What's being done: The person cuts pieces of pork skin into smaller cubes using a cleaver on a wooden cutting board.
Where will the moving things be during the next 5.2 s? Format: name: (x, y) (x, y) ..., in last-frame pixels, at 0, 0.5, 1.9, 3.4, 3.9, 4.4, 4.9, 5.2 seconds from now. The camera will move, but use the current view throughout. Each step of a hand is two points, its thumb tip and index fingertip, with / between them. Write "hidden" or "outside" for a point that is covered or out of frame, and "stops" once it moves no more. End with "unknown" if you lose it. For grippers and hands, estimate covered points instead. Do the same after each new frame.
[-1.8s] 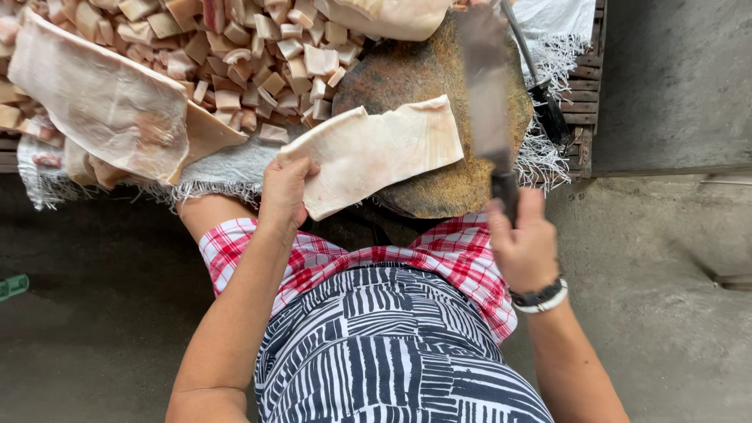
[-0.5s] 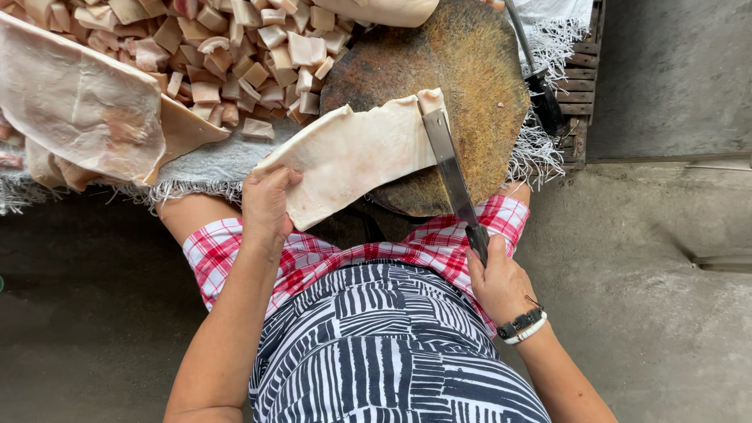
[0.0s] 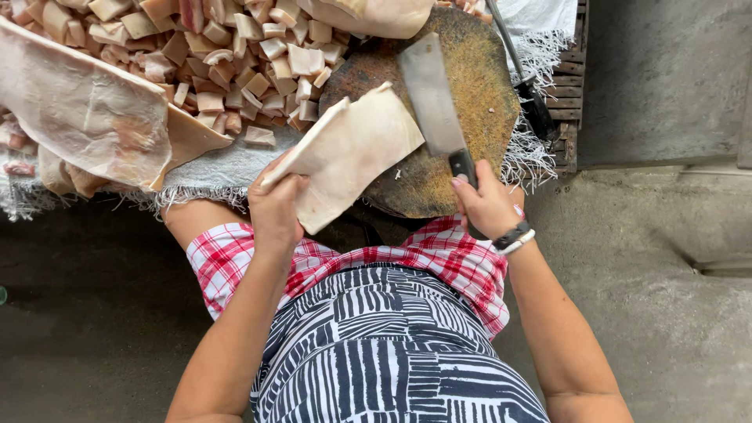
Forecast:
steel cleaver with black handle: (436, 108) (436, 96) (547, 66) (456, 82) (481, 144) (465, 87) (482, 162) (460, 98)
long rectangular pork skin piece: (347, 155) (348, 148) (406, 110) (425, 124) (420, 134) (424, 126) (416, 139) (383, 157)
left hand: (304, 181)/(301, 151) (298, 172)/(294, 143) (346, 110)/(337, 61) (420, 117)/(420, 115) (417, 124)/(412, 124) (409, 123)/(409, 115) (424, 113)/(427, 104) (433, 165)/(436, 160)
right hand: (453, 183)/(464, 184) (457, 184)/(476, 181) (522, 162)/(541, 161) (473, 166)/(492, 160) (489, 221)/(511, 213) (478, 163)/(497, 157) (495, 237)/(514, 230) (472, 176)/(488, 168)

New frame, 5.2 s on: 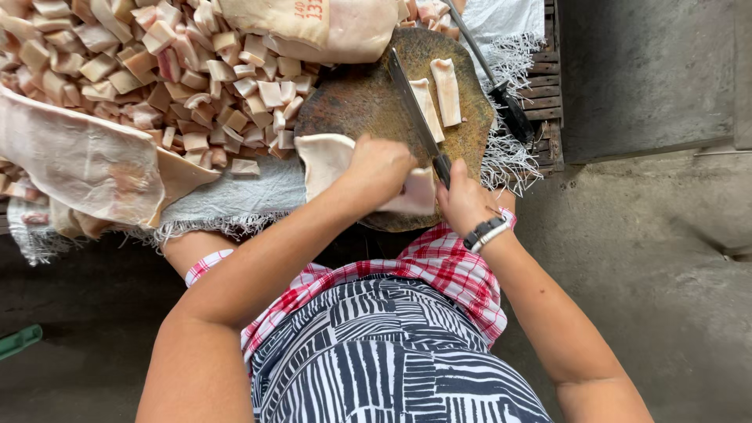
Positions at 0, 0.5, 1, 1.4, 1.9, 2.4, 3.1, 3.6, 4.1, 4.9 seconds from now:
steel cleaver with black handle: (417, 112) (450, 90) (531, 78) (420, 133) (404, 96) (466, 77) (410, 122) (400, 102) (403, 120) (419, 163)
long rectangular pork skin piece: (353, 176) (383, 141) (361, 144) (377, 143) (392, 177) (380, 137) (377, 144) (383, 154) (378, 163) (364, 179)
left hand: (400, 178)/(402, 172) (388, 109)/(390, 76) (265, 106)/(264, 80) (382, 148)/(357, 97) (405, 174)/(390, 169) (378, 114)/(365, 59) (383, 140)/(362, 97) (381, 130)/(386, 122) (409, 162)/(408, 156) (384, 168)/(388, 147)
right hand: (441, 183)/(456, 173) (464, 178)/(480, 171) (476, 178)/(495, 173) (449, 210)/(462, 195) (435, 168)/(449, 160) (470, 171)/(489, 168) (438, 201)/(458, 192) (429, 174)/(447, 166) (438, 201)/(457, 190) (451, 229)/(470, 219)

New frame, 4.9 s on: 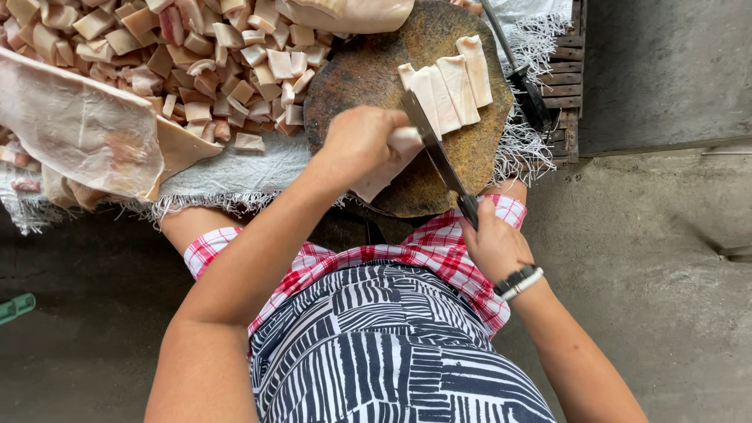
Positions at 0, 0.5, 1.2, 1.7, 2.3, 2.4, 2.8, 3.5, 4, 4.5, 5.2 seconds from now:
steel cleaver with black handle: (436, 153) (456, 95) (404, 125) (388, 86) (425, 139) (428, 121) (547, 59) (407, 130) (381, 83) (394, 107) (391, 95)
long rectangular pork skin piece: (382, 167) (377, 133) (377, 133) (381, 152) (391, 154) (392, 142) (377, 120) (384, 129) (380, 136) (379, 142) (385, 141)
left hand: (402, 156)/(408, 134) (382, 104)/(379, 61) (353, 109)/(338, 76) (375, 134)/(379, 120) (390, 153)/(390, 129) (391, 139)/(389, 118) (318, 70)/(310, 48) (372, 122)/(354, 90) (370, 126)/(361, 99) (365, 122)/(366, 103) (372, 136)/(383, 118)
right hand: (465, 223)/(485, 214) (470, 188)/(490, 185) (443, 201)/(463, 190) (422, 163)/(441, 151) (457, 216)/(477, 209) (452, 197)/(473, 194) (493, 171)/(518, 166) (430, 214)/(453, 204) (406, 164)/(428, 156) (415, 187)/(434, 178) (419, 178)/(436, 172)

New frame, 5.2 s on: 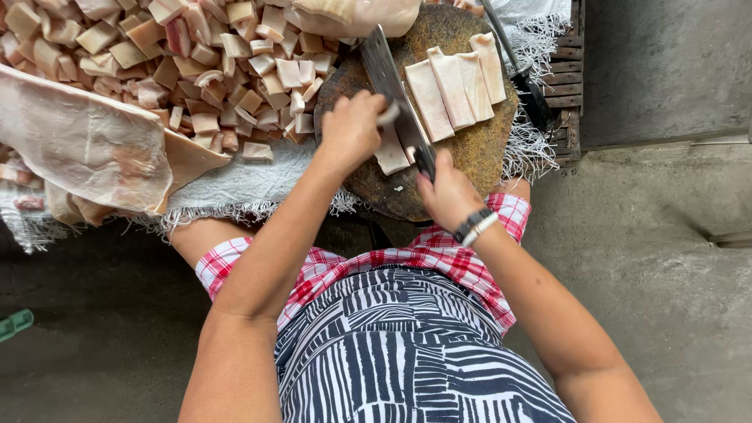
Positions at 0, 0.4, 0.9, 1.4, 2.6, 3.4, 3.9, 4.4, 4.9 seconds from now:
steel cleaver with black handle: (394, 94) (404, 95) (439, 118) (533, 95) (472, 122) (483, 124) (503, 87) (491, 93) (446, 107)
long rectangular pork skin piece: (390, 141) (390, 139) (390, 137) (394, 120) (393, 137) (391, 137) stops
left hand: (376, 136)/(386, 118) (365, 128)/(372, 116) (380, 131)/(381, 110) (421, 170)/(427, 113) (372, 147)/(371, 124) (372, 150)/(365, 137) stops
right hand: (423, 177)/(440, 170) (433, 172)/(449, 168) (466, 204)/(480, 200) (529, 176)/(543, 172) (487, 202)/(503, 197) (465, 222)/(480, 210) (486, 216)/(498, 206) (482, 221)/(498, 206) (467, 216)/(481, 202)

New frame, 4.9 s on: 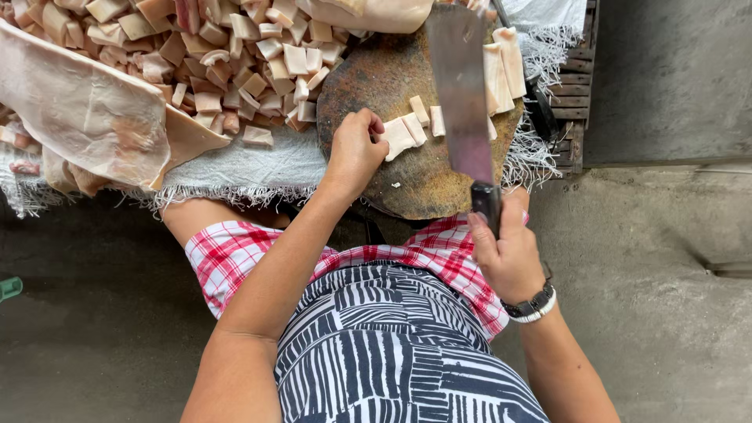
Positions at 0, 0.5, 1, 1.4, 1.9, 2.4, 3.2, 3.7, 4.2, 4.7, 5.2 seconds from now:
steel cleaver with black handle: (463, 106) (430, 164) (465, 108) (408, 150) (428, 151) (480, 98) (522, 73) (547, 77) (536, 90) (442, 133) (455, 139)
long rectangular pork skin piece: (398, 136) (395, 142) (391, 129) (377, 138) (392, 129) (384, 133) hidden hidden hidden hidden hidden
pale pink pork skin strip: (466, 107) (466, 107) (466, 107) (466, 107) (466, 107) (466, 107) (466, 107) (466, 107) (457, 128) (404, 136) (394, 137)
left hand: (381, 143)/(376, 131) (384, 148)/(376, 137) (379, 135)/(373, 124) (358, 132)/(349, 118) (388, 146)/(390, 128) (358, 120)/(355, 106) (451, 138)/(454, 116) (335, 24)/(359, 13) (438, 137)/(431, 119) (378, 148)/(373, 130) (375, 153)/(373, 135)
right hand: (474, 219)/(489, 206) (458, 242)/(474, 235) (474, 218)/(488, 209) (438, 224)/(457, 214) (455, 232)/(474, 225) (471, 225)/(487, 216) (512, 197)/(525, 194) (528, 188)/(540, 187) (517, 208)/(530, 206) (463, 218)/(482, 207) (474, 231)/(493, 212)

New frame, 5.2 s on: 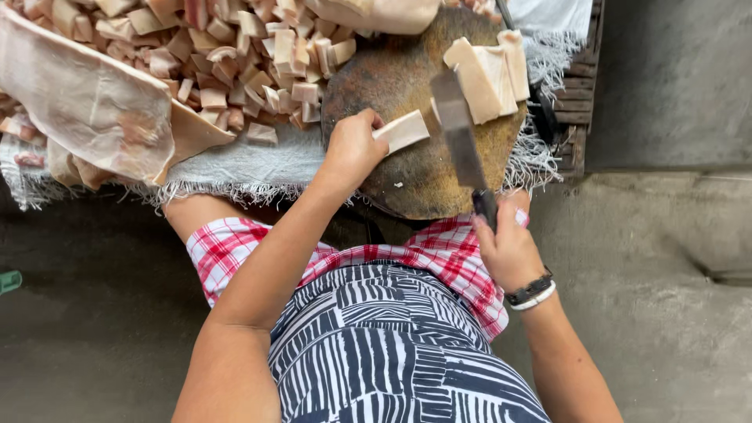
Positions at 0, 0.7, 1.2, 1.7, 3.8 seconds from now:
steel cleaver with black handle: (459, 135) (501, 90) (442, 150) (479, 126) (592, 109)
pale pink pork skin strip: (399, 132) (400, 127) (381, 134) (405, 131) hidden
left hand: (380, 148)/(379, 131) (384, 140)/(380, 127) (368, 148)/(362, 135) (384, 140)/(382, 130) unknown
right hand: (476, 226)/(495, 207) (492, 213)/(511, 207) (462, 222)/(480, 214) (463, 216)/(483, 212) (546, 214)/(556, 216)

